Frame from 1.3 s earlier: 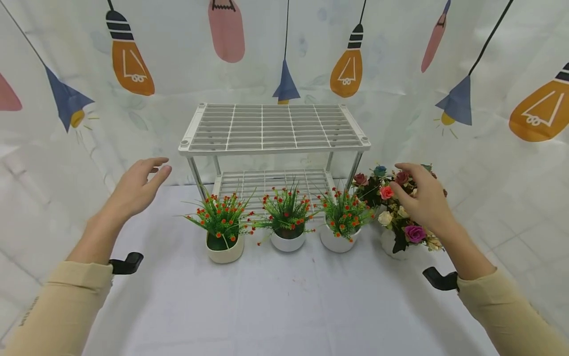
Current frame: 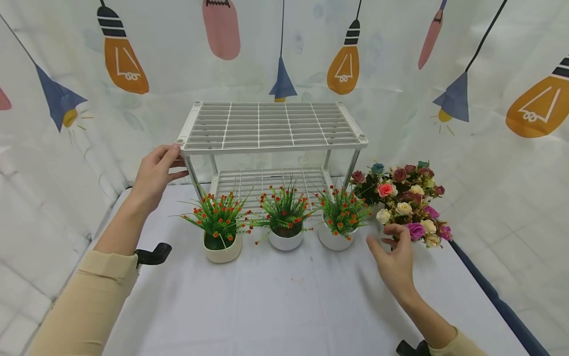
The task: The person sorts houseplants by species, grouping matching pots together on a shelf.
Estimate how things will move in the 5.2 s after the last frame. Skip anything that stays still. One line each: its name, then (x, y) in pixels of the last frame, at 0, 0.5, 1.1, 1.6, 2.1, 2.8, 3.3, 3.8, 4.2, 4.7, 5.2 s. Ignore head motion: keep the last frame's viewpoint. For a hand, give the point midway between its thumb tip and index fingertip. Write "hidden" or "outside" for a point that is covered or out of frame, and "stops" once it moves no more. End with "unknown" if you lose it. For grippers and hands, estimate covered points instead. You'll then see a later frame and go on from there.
orange-flowered grass plant in tall ribbed white pot: (339, 222) (339, 222) (340, 221) (341, 222) (343, 221) (350, 215) (347, 206) (331, 189) (307, 158) (276, 117) (255, 98)
right hand: (368, 236) (347, 235) (335, 226) (333, 224) (336, 222) (340, 217) (337, 211) (320, 190) (297, 160) (265, 122) (243, 100)

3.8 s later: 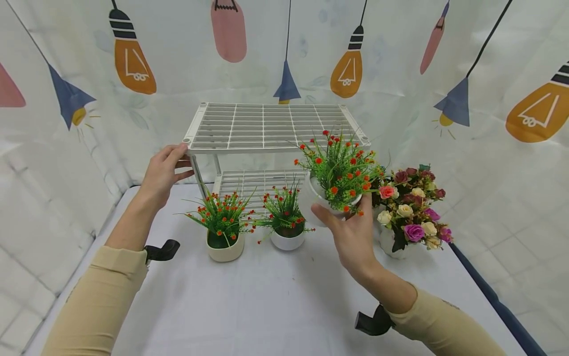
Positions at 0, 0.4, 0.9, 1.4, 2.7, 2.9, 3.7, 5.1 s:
orange-flowered grass plant in tall ribbed white pot: (334, 189) (312, 158) (283, 117) (262, 99) (221, 87) stops
right hand: (324, 190) (302, 160) (271, 123) (250, 101) (214, 90) (213, 91) (220, 106) (295, 180)

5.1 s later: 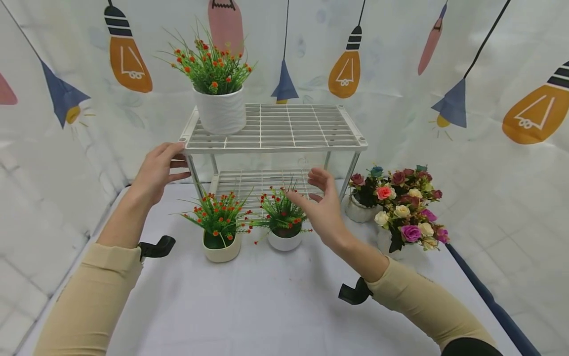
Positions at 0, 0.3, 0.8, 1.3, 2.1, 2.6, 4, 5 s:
orange-flowered grass plant in small round white pot: (284, 222) (284, 222) (284, 222) (284, 222) (285, 220) (288, 219) (309, 180) (307, 113)
right hand: (292, 180) (305, 197) (308, 221) (290, 233) (280, 228) (284, 226) (309, 189) (304, 125)

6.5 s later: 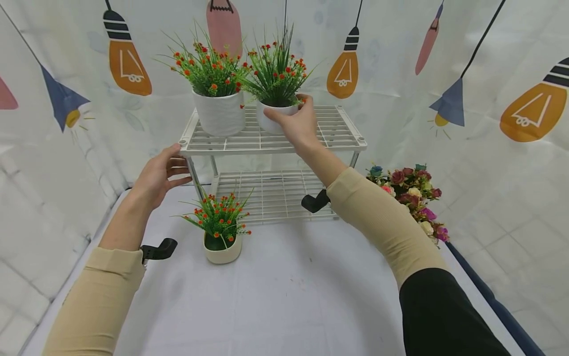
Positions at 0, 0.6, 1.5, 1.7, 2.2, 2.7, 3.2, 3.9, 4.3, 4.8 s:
right hand: (272, 98) (279, 99) (284, 124) (282, 145) (276, 187) (261, 223) (241, 242) (233, 241) stops

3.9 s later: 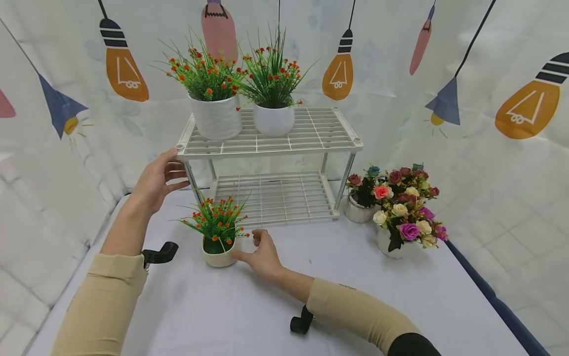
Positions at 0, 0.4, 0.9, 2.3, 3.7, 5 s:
orange-flowered grass plant in cream pot: (219, 236) (220, 237) (223, 237) (242, 236) (301, 198) (340, 126)
right hand: (231, 244) (231, 244) (228, 247) (235, 245) (296, 210) (339, 136)

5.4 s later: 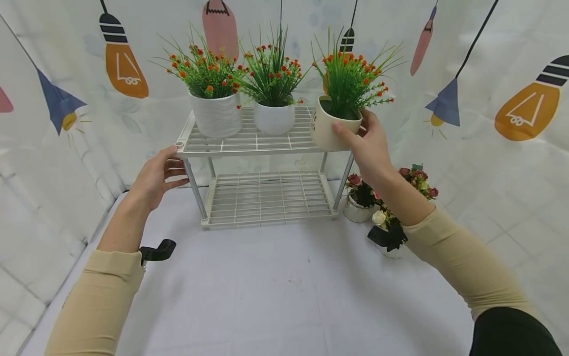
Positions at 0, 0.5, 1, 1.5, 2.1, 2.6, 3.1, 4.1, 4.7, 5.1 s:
orange-flowered grass plant in cream pot: (340, 106) (330, 96) (325, 96) stops
right hand: (342, 113) (329, 100) (323, 102) (332, 104) (348, 116) (371, 140) (391, 177) (438, 216) (449, 239) (419, 250)

